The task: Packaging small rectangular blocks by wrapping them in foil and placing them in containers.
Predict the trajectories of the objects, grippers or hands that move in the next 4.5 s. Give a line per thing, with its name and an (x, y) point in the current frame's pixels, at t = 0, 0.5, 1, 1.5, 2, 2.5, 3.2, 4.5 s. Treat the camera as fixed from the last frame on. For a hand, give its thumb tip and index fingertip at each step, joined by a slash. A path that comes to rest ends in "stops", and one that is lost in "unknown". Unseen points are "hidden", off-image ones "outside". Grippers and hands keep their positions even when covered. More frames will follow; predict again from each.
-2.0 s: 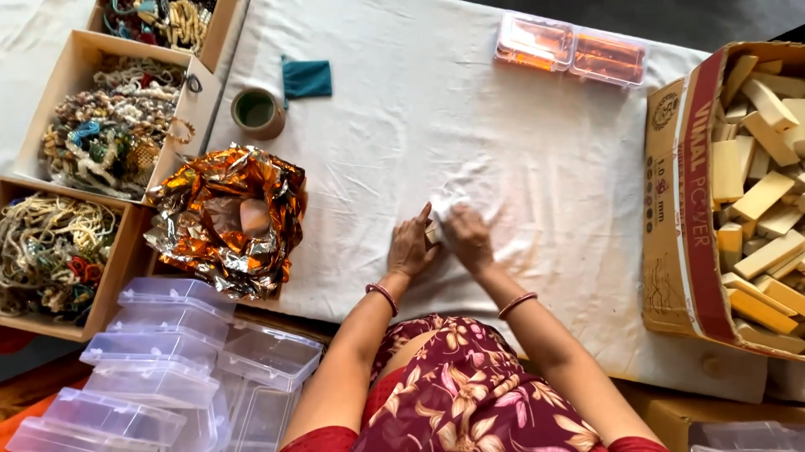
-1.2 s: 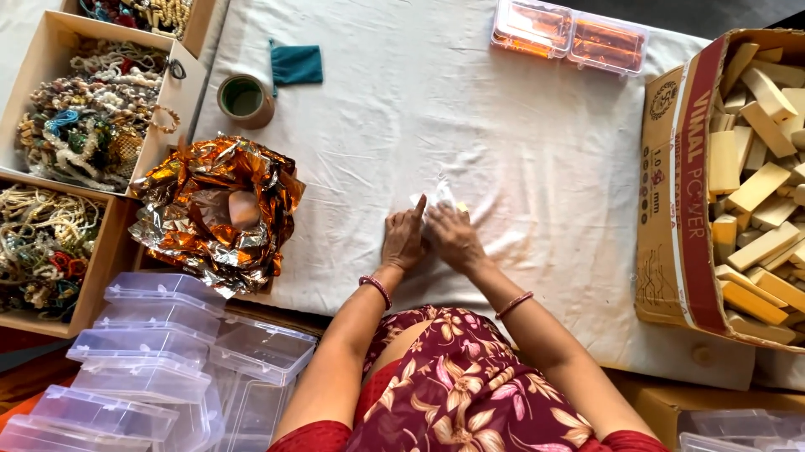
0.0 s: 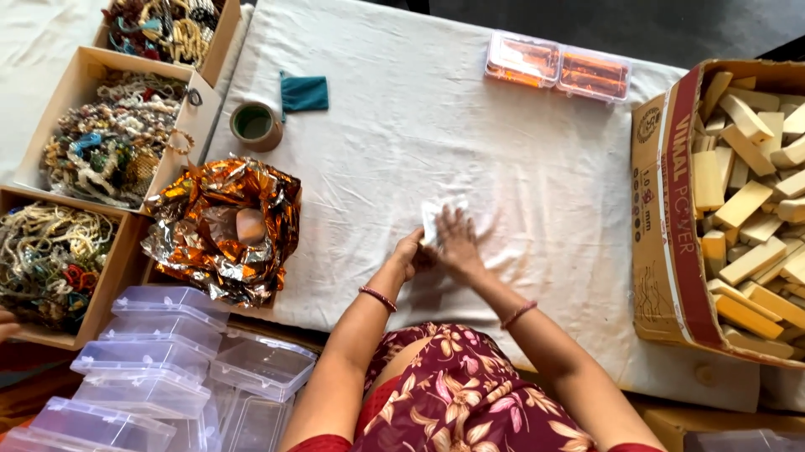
white wiping cloth: (434, 218) (436, 220) (440, 205) (464, 223) (489, 220) (491, 234) (489, 219) (452, 232)
left hand: (424, 223)/(437, 235) (417, 227)/(434, 236) (435, 234)/(428, 222) (444, 258)/(444, 242) (443, 258)/(449, 246) (451, 264)/(444, 253) (427, 251)/(433, 242) (439, 251)/(439, 221)
right hand: (426, 242)/(439, 208) (420, 250)/(425, 221) (440, 229)/(436, 211) (478, 234)/(470, 229) (500, 224)/(494, 218) (485, 231)/(482, 228) (502, 229)/(494, 220) (430, 257)/(432, 234)

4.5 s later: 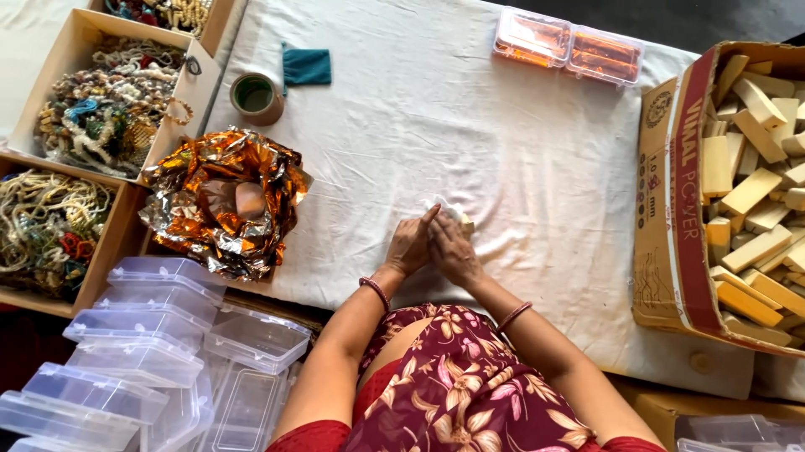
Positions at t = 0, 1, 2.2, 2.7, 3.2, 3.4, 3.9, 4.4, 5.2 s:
white wiping cloth: (450, 215) (476, 209) (422, 216) (438, 204) (436, 202) (428, 204) (464, 194) (454, 199) (457, 182)
pale rectangular wooden block: (462, 222) hidden (442, 180) (452, 193) (446, 204) (445, 209) (440, 219) hidden hidden
left hand: (436, 234)/(437, 203) (459, 211)/(468, 215) (423, 178)/(445, 180) (438, 183)/(459, 188) (425, 201)/(438, 203) (423, 205)/(436, 211) (443, 208)/(448, 209) (450, 206)/(464, 209) (442, 194)/(464, 190)
right hand: (427, 239)/(430, 216) (485, 192)/(485, 179) (428, 218)/(419, 199) (429, 215)/(442, 189) (419, 218)/(426, 199) (422, 215)/(425, 196) (466, 194)/(463, 189) (453, 206)/(452, 185) (458, 189)/(462, 172)

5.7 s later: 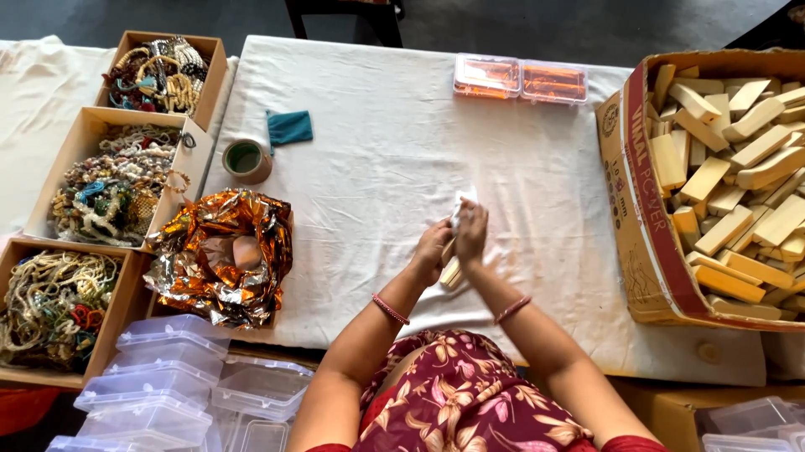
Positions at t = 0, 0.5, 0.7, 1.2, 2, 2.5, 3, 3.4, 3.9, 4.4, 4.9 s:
white wiping cloth: (462, 205) (480, 192) (483, 206) (456, 199) (472, 207) (469, 215) (483, 230) (474, 219) (492, 223) (472, 218) (421, 248)
pale rectangular wooden block: (450, 239) (453, 219) (453, 219) (453, 219) (453, 219) (453, 219) (453, 219) (453, 219) (453, 219) (453, 219) (414, 221)
pale rectangular wooden block: (452, 272) (471, 264) (461, 248) (457, 250) (452, 253) (452, 250) (468, 256) (464, 256) (480, 266) (451, 255) (414, 243)
left hand: (446, 231)/(452, 215) (472, 271)/(468, 241) (465, 260)/(475, 232) (418, 205)/(455, 209) (462, 233)/(465, 221) (460, 239)/(466, 234) (476, 242)/(478, 245) (459, 237)/(470, 237) (482, 247)/(488, 246) (454, 239)/(458, 233) (415, 232)/(409, 216)
right hand: (465, 204)/(461, 200) (490, 195)/(486, 185) (492, 209)/(489, 201) (445, 213)/(460, 188) (478, 203)/(475, 192) (483, 210)/(477, 208) (502, 213)/(488, 218) (483, 222)/(471, 222) (502, 222)/(492, 223) (469, 216)/(466, 219) (418, 255)/(421, 236)

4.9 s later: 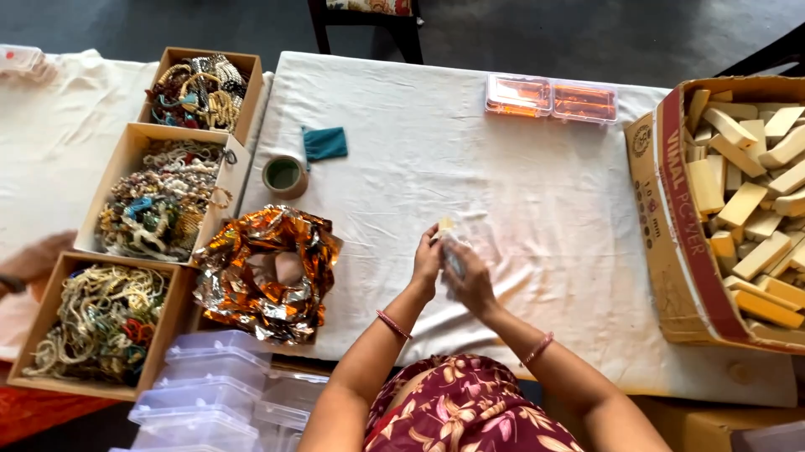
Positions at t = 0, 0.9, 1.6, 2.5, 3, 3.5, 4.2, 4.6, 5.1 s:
white wiping cloth: (452, 256) (463, 253) (466, 236) (476, 216) (459, 241) (463, 246) (469, 249) (501, 235) (470, 225)
pale rectangular wooden block: (444, 230) hidden hidden hidden (440, 240) (456, 228) (467, 227) (439, 261) (439, 261)
pale rectangular wooden block: (443, 251) hidden hidden hidden hidden (458, 230) (471, 228) (483, 237) (477, 240)
left hand: (445, 240)/(438, 224) (457, 242)/(458, 231) (466, 235)/(464, 230) (473, 224)/(474, 219) (442, 246)/(431, 228) (459, 237)/(448, 223) (454, 237)/(454, 224) (482, 244)/(483, 230) (466, 234)/(475, 225)
right hand: (448, 263)/(451, 244) (473, 253)/(456, 253) (478, 238)/(468, 230) (489, 212)/(481, 206) (448, 258)/(452, 232) (457, 254)/(460, 234) (466, 247)/(467, 232) (503, 210)/(490, 211) (471, 218)/(480, 199)

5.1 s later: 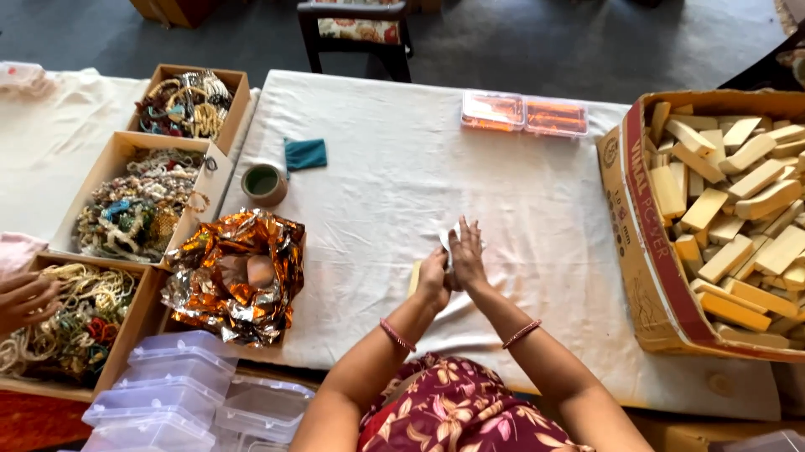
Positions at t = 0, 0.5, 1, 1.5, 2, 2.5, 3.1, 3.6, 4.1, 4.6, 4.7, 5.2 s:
white wiping cloth: (452, 240) (448, 236) (458, 233) (436, 232) (426, 232) (449, 248) (416, 253) (439, 263) (433, 261) (435, 256) (436, 254) (426, 263)
pale rectangular wooden block: (415, 277) (415, 277) (422, 255) (419, 256) (416, 258) (414, 259) (427, 238) (424, 247) hidden hidden hidden (444, 254)
pale rectangular wooden block: (457, 254) (450, 257) (443, 260) (443, 260) (443, 260) (443, 260) (437, 240) (435, 251) hidden hidden hidden (452, 262)
left hand: (447, 249)/(456, 240) (445, 249)/(446, 238) (427, 264)/(415, 237) (425, 232)/(438, 235) (417, 231)/(437, 228) (407, 245)/(414, 241) (420, 236)/(439, 234) (428, 244)/(424, 229) (427, 252)/(443, 253) stops
right hand: (452, 232)/(463, 214) (450, 243)/(450, 235) (459, 240)/(458, 223) (437, 238)/(446, 220) (430, 238)/(417, 226) (441, 266)/(457, 244) (416, 269)/(420, 245) (444, 259)/(435, 251) (422, 287)/(425, 252) (427, 262)/(435, 234) (431, 255)/(443, 230) (428, 280)/(424, 256)

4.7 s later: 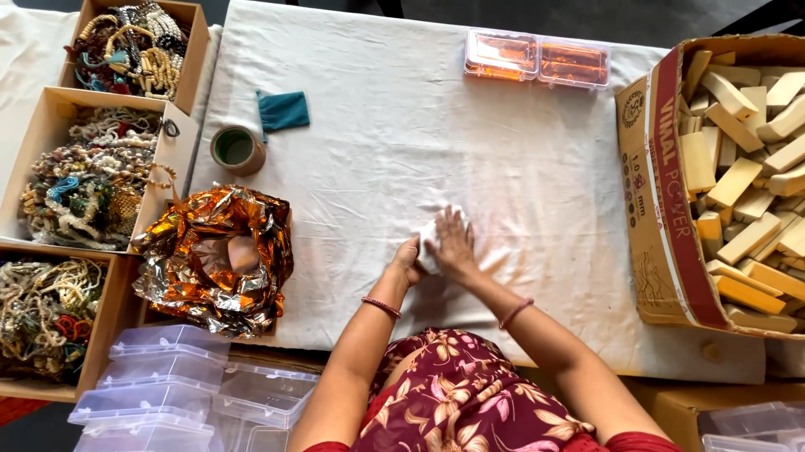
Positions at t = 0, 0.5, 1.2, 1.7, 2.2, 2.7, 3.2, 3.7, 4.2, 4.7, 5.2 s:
white wiping cloth: (433, 235) (424, 248) (429, 243) (451, 232) (426, 235) (454, 223) (447, 228) (459, 227) (441, 234) (456, 224) (483, 216)
pale rectangular wooden block: hidden (442, 236) (439, 236) (437, 236) (447, 234) (430, 241) (428, 245) (434, 237) (457, 232) (436, 250) (448, 229)
pale rectangular wooden block: hidden (449, 239) hidden hidden (452, 241) (434, 251) (431, 254) (439, 248) (464, 237) (460, 231) (456, 225)
left hand: (424, 231)/(438, 232) (424, 230)/(442, 235) (418, 230)/(436, 235) (429, 248)/(432, 227) (418, 249)/(406, 218) (429, 262)/(404, 219) (429, 264)/(404, 221) (432, 259)/(423, 217) (426, 235)/(440, 247) (426, 242)/(439, 253) (446, 238)/(429, 215)
right hand: (427, 237)/(440, 208) (426, 266)/(422, 240) (414, 260)/(419, 229) (451, 221)/(456, 215) (429, 251)/(412, 234) (452, 246)/(444, 229) (449, 249)/(439, 235) (460, 233)/(455, 222) (445, 254)/(435, 236) (433, 265)/(441, 227) (475, 205)/(474, 210)

